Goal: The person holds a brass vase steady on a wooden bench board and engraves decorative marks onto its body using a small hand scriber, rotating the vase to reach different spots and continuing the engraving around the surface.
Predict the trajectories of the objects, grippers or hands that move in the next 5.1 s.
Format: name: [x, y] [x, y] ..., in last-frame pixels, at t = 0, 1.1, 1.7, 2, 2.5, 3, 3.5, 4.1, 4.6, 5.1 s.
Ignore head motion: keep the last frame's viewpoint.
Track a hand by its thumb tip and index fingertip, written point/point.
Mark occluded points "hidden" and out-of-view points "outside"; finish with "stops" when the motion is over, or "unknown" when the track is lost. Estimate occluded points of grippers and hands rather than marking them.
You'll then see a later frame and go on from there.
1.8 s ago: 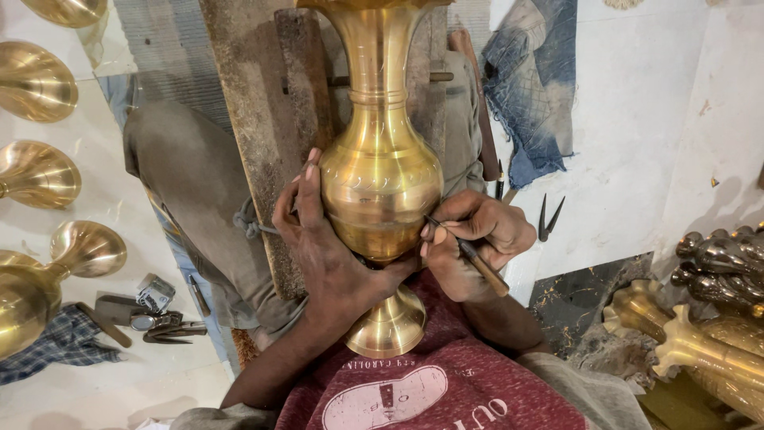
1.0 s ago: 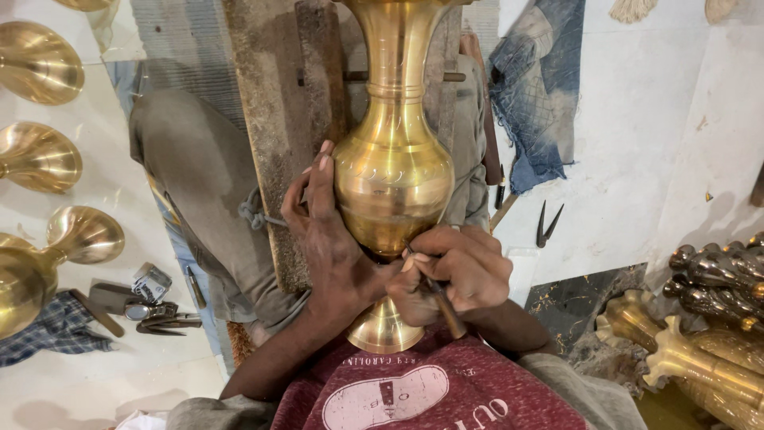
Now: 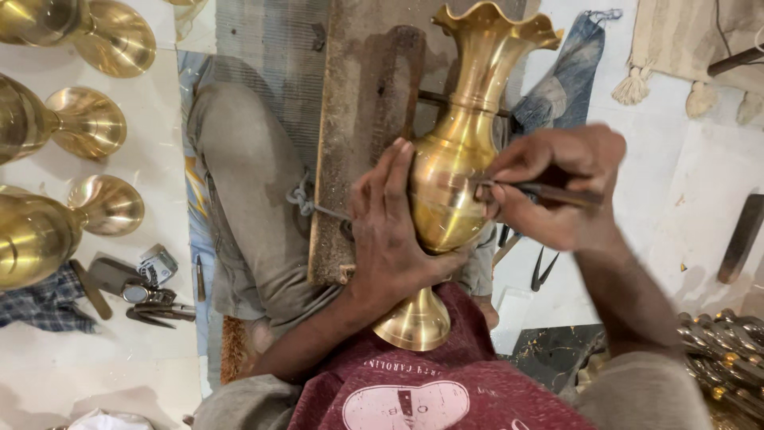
wooden-handled metal scriber: [540, 190] [486, 148] [495, 162] [506, 170] [521, 182] [526, 193] [534, 217] [531, 238] [523, 249] [516, 263]
right hand: [499, 191]/[504, 187] [449, 180]/[480, 159] [456, 191]/[494, 166] [467, 194]/[504, 172] [476, 200]/[510, 187] [479, 197]/[507, 196] [481, 205]/[508, 212] [481, 221]/[508, 231] [487, 228]/[514, 238] [482, 238]/[509, 250]

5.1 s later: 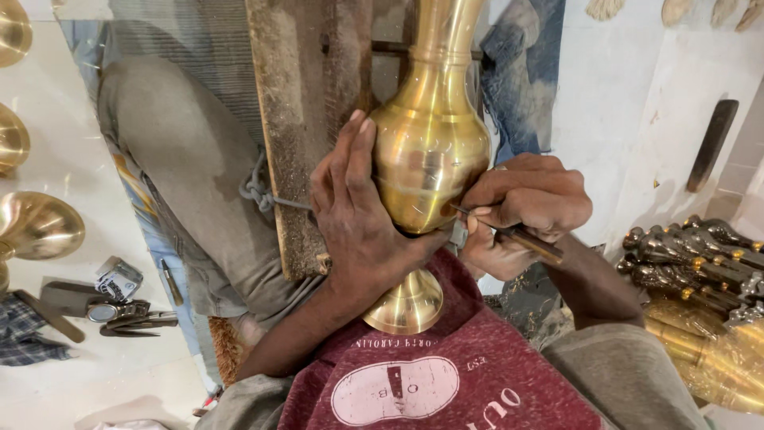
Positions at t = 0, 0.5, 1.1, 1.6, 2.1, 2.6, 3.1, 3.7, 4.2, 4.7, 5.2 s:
brass vase with fluted rim: [430, 153] [428, 151] [433, 148] [430, 138] [434, 135] [435, 138] [434, 137] [434, 137] [436, 136] [437, 136] [431, 133]
wooden-handled metal scriber: [511, 233] [500, 245] [529, 193] [517, 174] [516, 195] [513, 210] [524, 215] [535, 214] [554, 209] [559, 204] [519, 127]
left hand: [452, 212]/[365, 124] [456, 223]/[360, 127] [456, 213]/[371, 124] [462, 205]/[383, 131] [465, 210]/[380, 133] [467, 208]/[384, 132] [465, 210]/[385, 132] [477, 200]/[382, 135] [468, 199]/[385, 139] [463, 201]/[387, 137] [477, 205]/[383, 135]
right hand: [470, 209]/[502, 218] [463, 217]/[489, 231] [500, 182]/[506, 177] [462, 165]/[478, 177] [476, 162]/[500, 183] [473, 187]/[494, 198] [477, 191]/[496, 199] [480, 195]/[512, 203] [486, 198]/[529, 199] [491, 200]/[523, 198] [470, 149]/[490, 144]

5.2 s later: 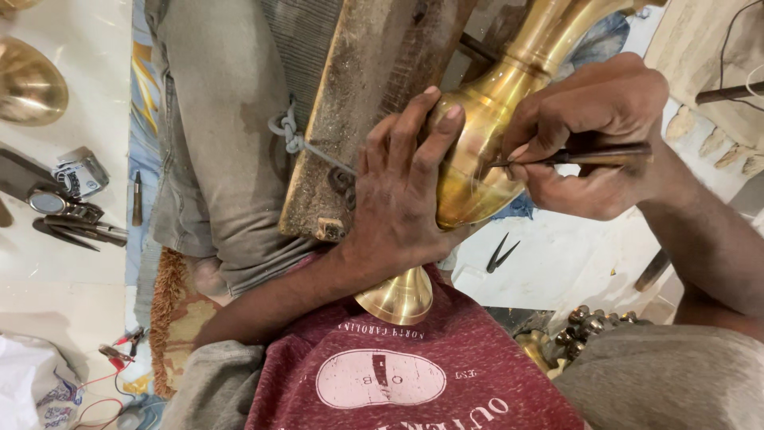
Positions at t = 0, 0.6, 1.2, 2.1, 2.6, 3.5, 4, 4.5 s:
brass vase with fluted rim: [483, 137] [483, 137] [483, 138] [477, 149] [474, 151] [470, 149] [469, 144] [476, 147]
wooden-handled metal scriber: [573, 156] [580, 160] [579, 181] [556, 226] [537, 234] [521, 248] [541, 195] [560, 202]
left hand: [490, 224]/[451, 116] [474, 221]/[453, 116] [482, 220]/[453, 113] [469, 218]/[445, 118] [470, 220]/[444, 116] [468, 217]/[439, 113] [463, 219]/[437, 114] [490, 224]/[444, 119]
right hand: [520, 161]/[538, 164] [522, 159]/[555, 166] [526, 168]/[555, 185] [522, 201]/[541, 210] [510, 211]/[529, 221] [492, 221]/[512, 234] [509, 180]/[517, 186] [515, 181]/[541, 197]

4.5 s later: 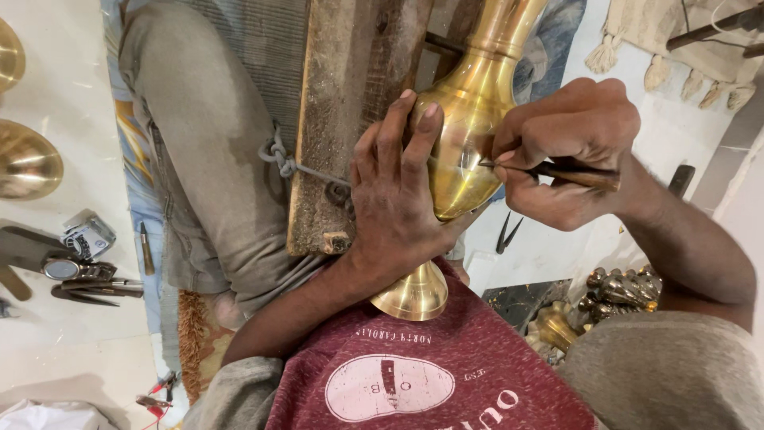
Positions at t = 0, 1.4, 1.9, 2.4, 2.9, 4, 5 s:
brass vase with fluted rim: [463, 135] [466, 138] [466, 136] [457, 139] [450, 144] [440, 146] [441, 141]
wooden-handled metal scriber: [552, 171] [540, 214] [543, 209] [526, 211] [516, 195] [502, 194] [495, 200]
left hand: [490, 205]/[429, 115] [467, 203]/[429, 112] [477, 198]/[439, 116] [459, 207]/[411, 104] [448, 209]/[422, 112] [445, 213]/[404, 101] [447, 218]/[405, 102]
right hand: [506, 160]/[533, 170] [506, 194]/[532, 202] [512, 189]/[522, 200] [515, 201]/[521, 197] [506, 184]/[515, 175] [494, 180]/[498, 190] [490, 181]/[494, 187]

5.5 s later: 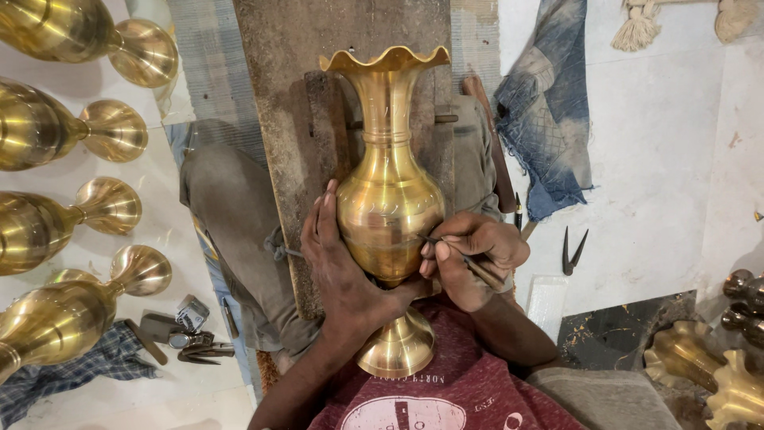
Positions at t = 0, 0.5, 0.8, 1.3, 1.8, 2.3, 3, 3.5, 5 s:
wooden-handled metal scriber: [466, 260] [465, 261] [467, 267] [463, 273] [466, 277] [461, 208] [465, 218] [444, 225] [463, 268]
right hand: [440, 236]/[442, 245] [442, 241]/[456, 249] [436, 247]/[453, 256] [434, 252]/[455, 261] [432, 267]/[452, 273] [422, 220]/[444, 214] [419, 227]/[441, 224] [411, 230]/[436, 246] [414, 245]/[456, 256]

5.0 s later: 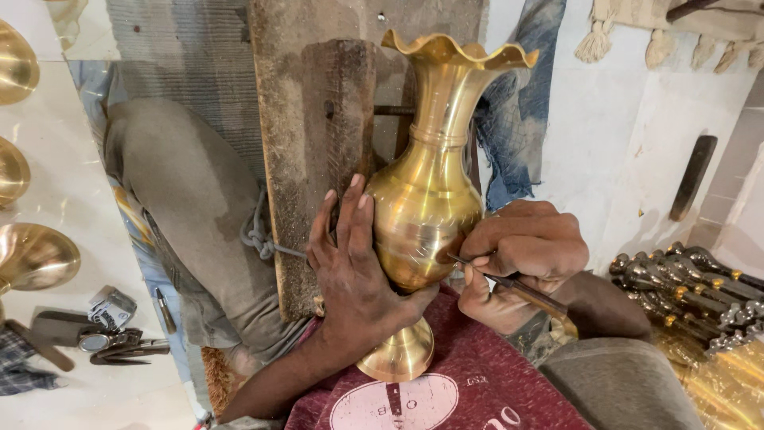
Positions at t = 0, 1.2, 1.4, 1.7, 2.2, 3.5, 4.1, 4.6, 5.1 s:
wooden-handled metal scriber: [512, 284] [481, 308] [483, 313] [498, 258] [490, 266] [491, 277] [494, 287] [509, 279] [511, 244]
right hand: [459, 258]/[500, 271] [446, 281]/[469, 294] [454, 280]/[477, 290] [478, 232]/[482, 241] [458, 241]/[473, 248] [483, 243]/[475, 240] [467, 244]/[473, 266] [483, 243]/[490, 262] [466, 240]/[501, 236]

